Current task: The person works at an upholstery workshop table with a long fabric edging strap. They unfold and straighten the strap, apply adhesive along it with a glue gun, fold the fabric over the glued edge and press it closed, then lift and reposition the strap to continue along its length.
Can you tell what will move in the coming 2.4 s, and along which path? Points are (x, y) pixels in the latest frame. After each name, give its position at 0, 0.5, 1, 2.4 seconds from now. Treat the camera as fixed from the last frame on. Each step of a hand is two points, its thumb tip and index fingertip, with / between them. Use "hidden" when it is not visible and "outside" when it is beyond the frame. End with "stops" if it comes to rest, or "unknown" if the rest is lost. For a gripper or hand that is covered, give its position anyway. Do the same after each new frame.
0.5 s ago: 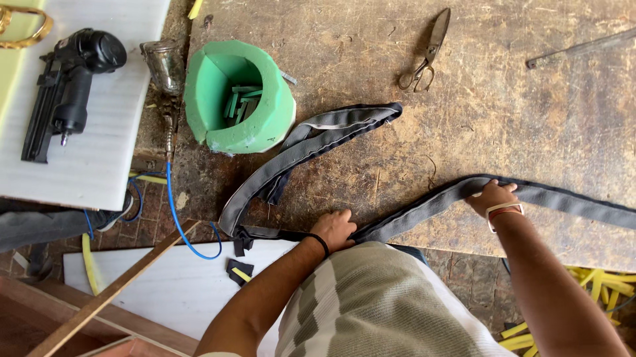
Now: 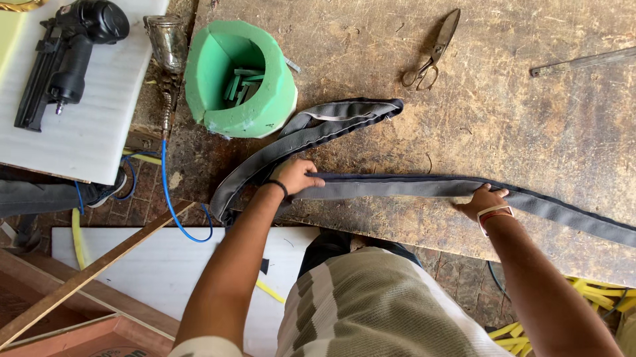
long grey fabric strap: (348, 186) (348, 181) (303, 189) (265, 161)
left hand: (322, 188)/(315, 178) (328, 178)/(315, 171) (270, 210)/(258, 199) (198, 107)/(192, 107)
right hand: (450, 202)/(489, 182) (388, 206)/(398, 170) (342, 209)/(351, 168) (263, 196)/(263, 172)

